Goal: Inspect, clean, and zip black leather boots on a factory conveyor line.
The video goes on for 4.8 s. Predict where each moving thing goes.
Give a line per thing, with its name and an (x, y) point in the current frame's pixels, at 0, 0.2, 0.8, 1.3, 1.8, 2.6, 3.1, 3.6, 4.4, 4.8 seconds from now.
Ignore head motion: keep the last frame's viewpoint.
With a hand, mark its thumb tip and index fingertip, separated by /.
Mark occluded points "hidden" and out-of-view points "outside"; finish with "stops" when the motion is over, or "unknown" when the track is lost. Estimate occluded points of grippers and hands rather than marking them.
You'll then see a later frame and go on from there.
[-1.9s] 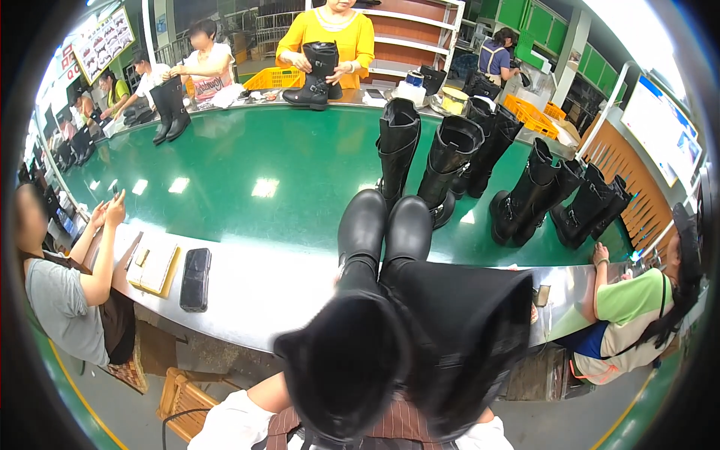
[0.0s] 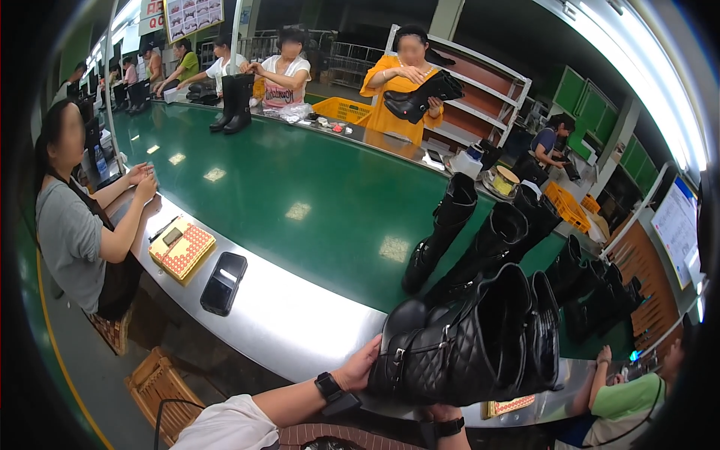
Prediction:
black quilted tall boot: (444, 343) (458, 309) (411, 268) (417, 267) (416, 278) (452, 303) (452, 324) (415, 333) (424, 112) (445, 184)
black quilted tall boot: (538, 332) (518, 331) (493, 293) (487, 290) (489, 297) (510, 320) (522, 351) (439, 357) (404, 152) (444, 206)
left hand: (379, 337)/(406, 346) (386, 343)/(411, 351) (358, 328)/(387, 329) (364, 331)/(389, 329) (366, 338)/(384, 333) (377, 341)/(414, 355) (377, 346)/(408, 353) (343, 340)/(369, 345) (305, 281)/(329, 285) (293, 288)/(308, 289)
right hand: (455, 367)/(436, 357) (472, 373)/(451, 362) (484, 375)/(467, 358) (478, 376)/(460, 360) (473, 381)/(459, 366) (451, 381)/(439, 364) (557, 390)/(629, 291) (471, 309)/(444, 241) (475, 79)/(479, 98) (459, 160)/(475, 162)

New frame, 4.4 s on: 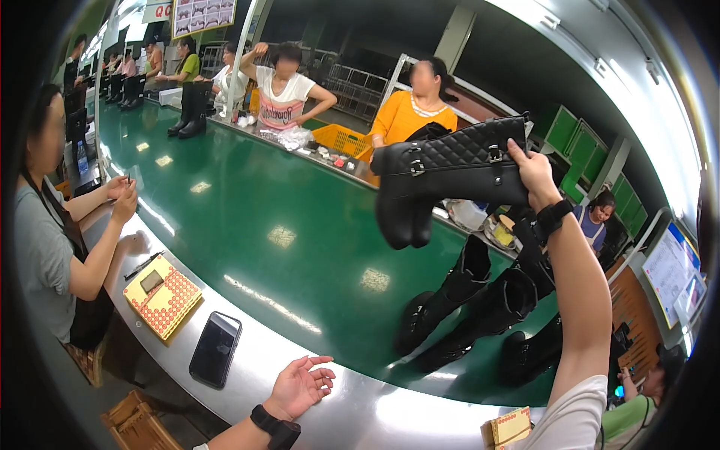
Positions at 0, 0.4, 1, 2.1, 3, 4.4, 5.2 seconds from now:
black quilted tall boot: (444, 169) (442, 236) (438, 235) (427, 226) stops
black quilted tall boot: (425, 219) (444, 263) (441, 261) (443, 245) stops
pair of black buckled boots: (467, 309) (467, 309) (467, 309) (467, 309) (465, 307) (117, 178) (117, 178)
black quilted tall boot: hidden hidden hidden (522, 282) (522, 282) (522, 282) (508, 294)
black quilted tall boot: hidden hidden hidden (538, 296) (538, 296) (538, 296) (526, 304)
left hand: (302, 356)/(330, 359) (288, 363)/(305, 362) (296, 370)/(309, 369) (299, 359)/(308, 361) (450, 321)/(434, 313) (377, 380)/(382, 381) (391, 390)/(389, 385)
right hand: (508, 140)/(507, 159) (465, 215)/(480, 217) (481, 208)/(486, 205) (544, 199)/(545, 195) outside (511, 279)/(522, 248) (525, 279)/(535, 268)

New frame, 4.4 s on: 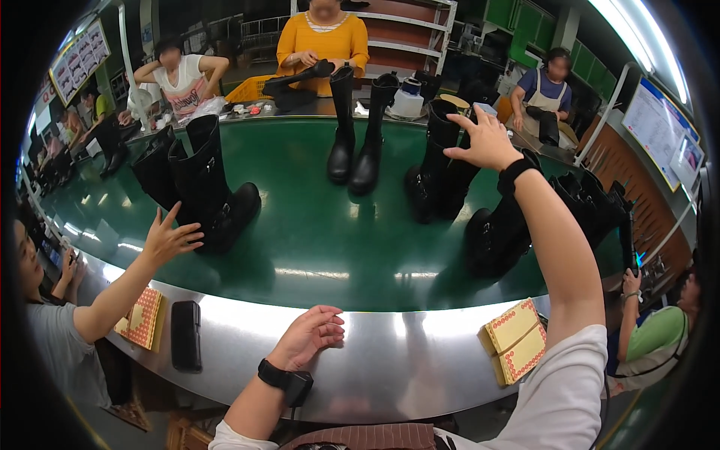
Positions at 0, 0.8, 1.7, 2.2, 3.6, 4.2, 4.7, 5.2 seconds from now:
black quilted tall boot: (433, 161) (430, 172) (393, 322) (392, 319) (394, 291) (367, 376) (395, 380) (384, 396)
black quilted tall boot: (461, 171) (463, 178) (505, 311) hidden (508, 250) (537, 349) stops
left hand: (328, 313)/(337, 313) (347, 320)/(351, 314) (389, 364)/(363, 316) (397, 378)/(366, 315) (381, 376)/(365, 321) (353, 392)/(333, 369) (366, 420)/(368, 408) outside/(377, 439)
right hand: (449, 154)/(451, 116) (455, 147)/(467, 132) (500, 331)/(515, 311) unknown

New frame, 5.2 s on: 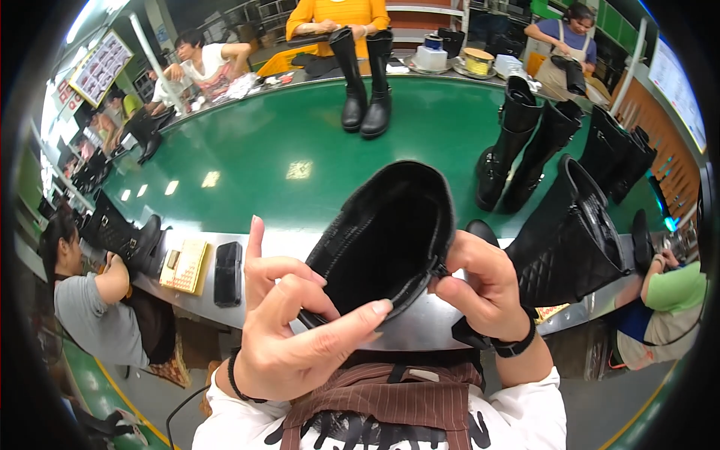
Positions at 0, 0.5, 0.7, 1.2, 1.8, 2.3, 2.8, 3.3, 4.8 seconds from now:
black quilted tall boot: (382, 247) (400, 292) (396, 283) (355, 228) (329, 236) (329, 236) (329, 236) (329, 236) (307, 229)
black quilted tall boot: (551, 247) (551, 247) (551, 247) (551, 247) (548, 261) (552, 293) (548, 248) (561, 247) (521, 241)
left hand: (376, 340)/(379, 310) (381, 371)/(398, 382) (395, 365)/(320, 310) (333, 237)/(341, 233) (350, 343)/(343, 321) (522, 313)/(499, 310) (522, 225)/(531, 245) (540, 224)/(546, 240) (355, 297)/(350, 277)
right hand: (428, 285)/(444, 280) (440, 334)/(446, 318) (449, 321)/(453, 310) (610, 303)/(631, 263) (567, 317)/(564, 299) (560, 372)/(566, 385) (569, 283)/(602, 264) (581, 296)/(628, 214) (467, 312)/(474, 288)

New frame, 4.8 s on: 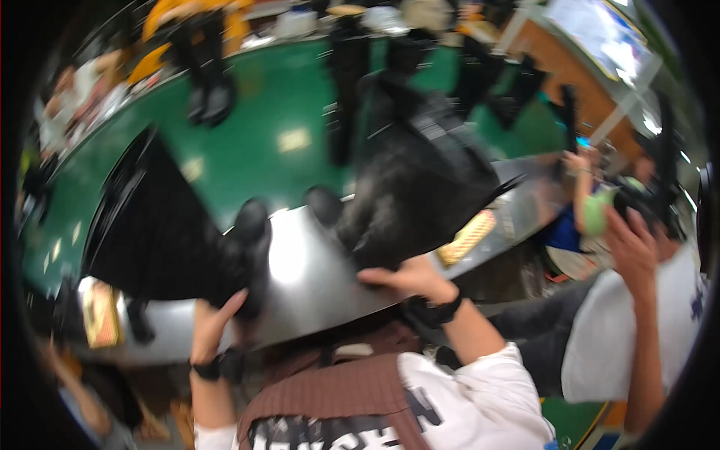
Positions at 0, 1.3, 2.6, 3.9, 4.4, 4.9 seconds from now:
black quilted tall boot: (174, 236) (201, 270) (191, 289) (289, 276) (294, 276) (302, 289)
black quilted tall boot: (405, 186) hidden (414, 215) (370, 258) (361, 269) (361, 280)
left hand: (242, 294)/(233, 273) (244, 293)/(261, 270) (232, 349)/(227, 307) (241, 238)/(233, 213) (243, 248)/(267, 212) (243, 253)/(269, 217)

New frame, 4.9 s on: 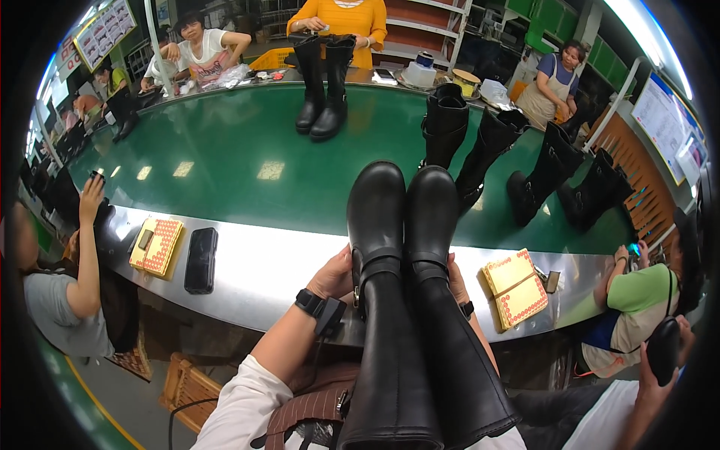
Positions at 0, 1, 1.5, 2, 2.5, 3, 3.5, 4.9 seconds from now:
black quilted tall boot: (385, 304) (306, 294) (409, 312) (355, 308) (295, 249) (267, 296) (257, 338) (351, 193)
black quilted tall boot: (444, 309) (370, 314) (469, 300) (454, 333) (450, 256) (450, 256) (450, 256) (459, 264)
left hand: (352, 255)/(377, 236) (341, 247)/(366, 251) (360, 244)/(385, 241) (369, 239)/(422, 261) (449, 195)/(492, 227) (379, 228)/(430, 252) (297, 245)/(361, 257) (341, 283)/(271, 238)
right hand: (449, 252)/(424, 237) (438, 267)/(427, 242) (447, 261)/(423, 253) (428, 259)/(413, 250) (458, 293)/(460, 289) (509, 302)/(512, 297) (532, 285)/(534, 288) (391, 318)/(403, 302)

